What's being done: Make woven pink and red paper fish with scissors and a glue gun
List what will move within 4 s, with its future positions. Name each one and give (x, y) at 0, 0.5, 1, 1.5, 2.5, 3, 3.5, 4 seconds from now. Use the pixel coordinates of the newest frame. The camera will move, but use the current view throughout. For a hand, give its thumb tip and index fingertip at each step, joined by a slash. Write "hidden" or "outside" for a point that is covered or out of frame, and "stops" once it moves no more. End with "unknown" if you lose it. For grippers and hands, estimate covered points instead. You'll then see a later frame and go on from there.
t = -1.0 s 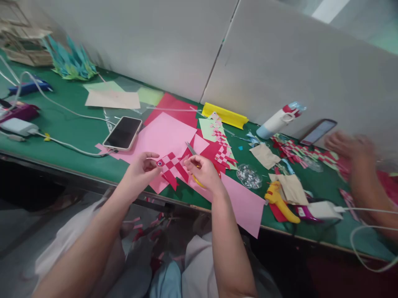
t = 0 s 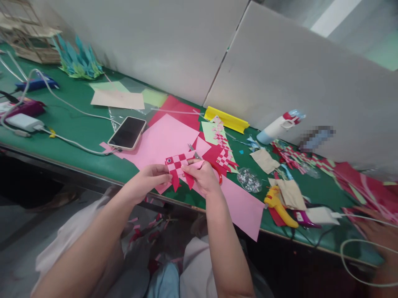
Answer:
woven pink and red paper fish with pointed fins: (179, 166) (180, 171) (181, 171) (182, 170) (187, 171) (187, 166) (218, 160) (239, 169)
left hand: (175, 176)/(176, 175) (176, 164)/(169, 173) (178, 164)/(172, 172) (179, 164)/(174, 171) (180, 170)/(180, 175) (174, 166)/(176, 167) (172, 169)/(174, 167) (208, 167)/(207, 168)
right hand: (181, 167)/(183, 165) (182, 173)/(185, 170) (184, 174)/(186, 169) (185, 173)/(185, 171) (189, 171)/(189, 169) (192, 170)/(191, 170) (220, 161)/(219, 168) (248, 172)/(244, 177)

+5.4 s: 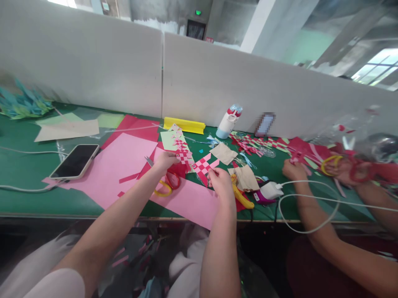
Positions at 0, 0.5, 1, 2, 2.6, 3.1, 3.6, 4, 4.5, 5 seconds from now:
woven pink and red paper fish with pointed fins: (203, 167) (175, 162) (165, 160) stops
woven pink and red paper fish: (182, 156) (163, 161) (153, 159) (146, 161) (141, 161) (138, 160) stops
left hand: (181, 161)/(178, 159) (161, 166)/(156, 163) (152, 165)/(149, 163) (140, 163)/(138, 163) (136, 163)/(132, 163) stops
right hand: (208, 169)/(205, 174) (181, 165)/(181, 171) (171, 161)/(173, 168) (165, 160)/(168, 167) (169, 160)/(171, 166) (166, 161)/(168, 167) stops

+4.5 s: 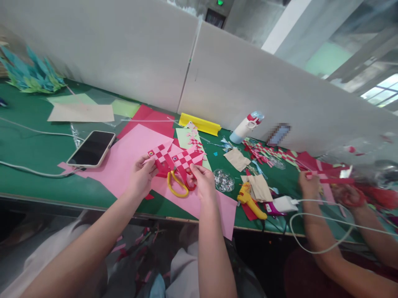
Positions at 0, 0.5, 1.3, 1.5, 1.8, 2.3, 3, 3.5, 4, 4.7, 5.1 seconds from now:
woven pink and red paper fish with pointed fins: (185, 161) (185, 160) (184, 160) (184, 160) (185, 160) (184, 160) (182, 161) (179, 161) (177, 159) (181, 159) (171, 164)
woven pink and red paper fish: (160, 156) (160, 155) (161, 155) (162, 156) (161, 157) (160, 158) (159, 159) (154, 159) (144, 160) (135, 175) (135, 176)
left hand: (158, 158)/(152, 158) (158, 158)/(152, 158) (158, 158)/(153, 157) (159, 159)/(154, 157) (158, 159)/(153, 158) (155, 155)/(153, 160) (157, 159)/(156, 159) (158, 162)/(156, 155) (144, 156)/(145, 157) (122, 177)/(139, 182) (125, 179)/(132, 178)
right hand: (190, 163)/(188, 169) (190, 163)/(188, 169) (189, 163)/(187, 169) (189, 164)/(187, 169) (189, 164)/(187, 170) (189, 164)/(186, 170) (188, 164)/(186, 170) (185, 164)/(183, 171) (182, 164)/(182, 169) (184, 163)/(184, 167) (176, 164)/(177, 171)

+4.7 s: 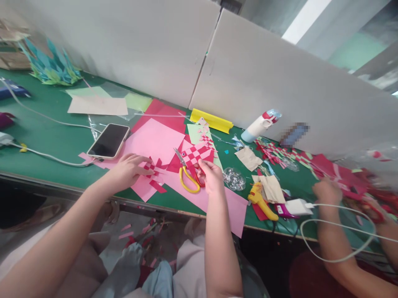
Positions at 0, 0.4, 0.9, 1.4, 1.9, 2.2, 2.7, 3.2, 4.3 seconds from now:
woven pink and red paper fish with pointed fins: (195, 156) (185, 159) (179, 160) (174, 161) stops
short red paper strip: (158, 187) (158, 187) (158, 187) (158, 187) (158, 187) (158, 187) (157, 184) (157, 184) (166, 181)
left hand: (137, 170)/(152, 176) (140, 172)/(146, 172) (140, 169)/(142, 169) (131, 167)/(143, 168) (137, 172)/(148, 173) (150, 184)/(155, 181) (156, 184)/(153, 182) (159, 187)/(159, 187) (169, 184)/(166, 188)
right hand: (198, 159)/(197, 163) (190, 160)/(189, 167) unknown

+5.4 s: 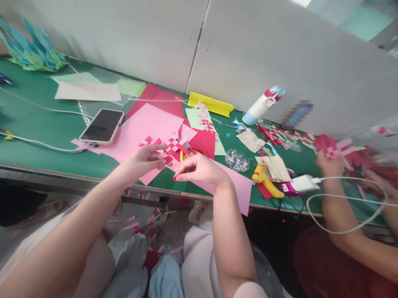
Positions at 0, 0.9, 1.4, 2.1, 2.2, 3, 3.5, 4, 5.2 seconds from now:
woven pink and red paper fish with pointed fins: (174, 146) (174, 146) (174, 146) (174, 146) (174, 146) (174, 146) (186, 138) (183, 147) (181, 147)
scissors with yellow and red handles: (187, 152) (187, 152) (187, 152) (188, 151) (191, 151) (208, 151) (217, 149) (256, 162) (261, 172)
small red paper triangle: (175, 178) (168, 182) stops
left hand: (168, 162)/(168, 148) (155, 164)/(161, 166) (159, 170)/(164, 174) (163, 160)/(166, 161) (163, 160)/(167, 160) (180, 165)/(190, 159) (182, 157)/(192, 139) (175, 160)/(181, 161) (177, 159)/(180, 167)
right hand: (176, 180)/(174, 178) (174, 166)/(180, 172) (195, 153)/(199, 159) (194, 161)/(200, 152) (196, 159)/(203, 151) (215, 164)/(223, 156) (221, 160)/(231, 155) (257, 170)/(266, 169) (242, 160)/(238, 159)

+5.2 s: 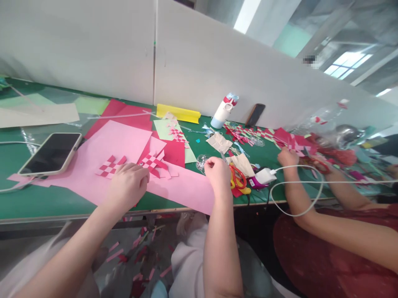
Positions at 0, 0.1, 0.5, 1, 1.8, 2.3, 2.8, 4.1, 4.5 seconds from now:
scissors with yellow and red handles: (236, 175) (236, 175) (236, 175) (236, 175) (236, 175) (236, 175) (236, 175) (226, 169) (224, 164)
small red paper triangle: (135, 203) (135, 203) (135, 203) (135, 203) (135, 203) (124, 206) hidden hidden hidden
left hand: (140, 177)/(145, 185) (138, 176)/(142, 185) (114, 172)/(121, 178) (105, 182)/(111, 183) (113, 209)/(127, 208) (112, 207)/(125, 213) (114, 176)/(122, 174) (160, 186)/(148, 193) (158, 185)/(146, 193)
right hand: (208, 165)/(205, 165) (204, 166)/(200, 166) (184, 169)/(178, 170) (138, 187)/(134, 183) (137, 185)/(138, 184) (138, 185)/(137, 184) (140, 177)/(140, 180) (227, 179)/(233, 179) (225, 173)/(229, 175)

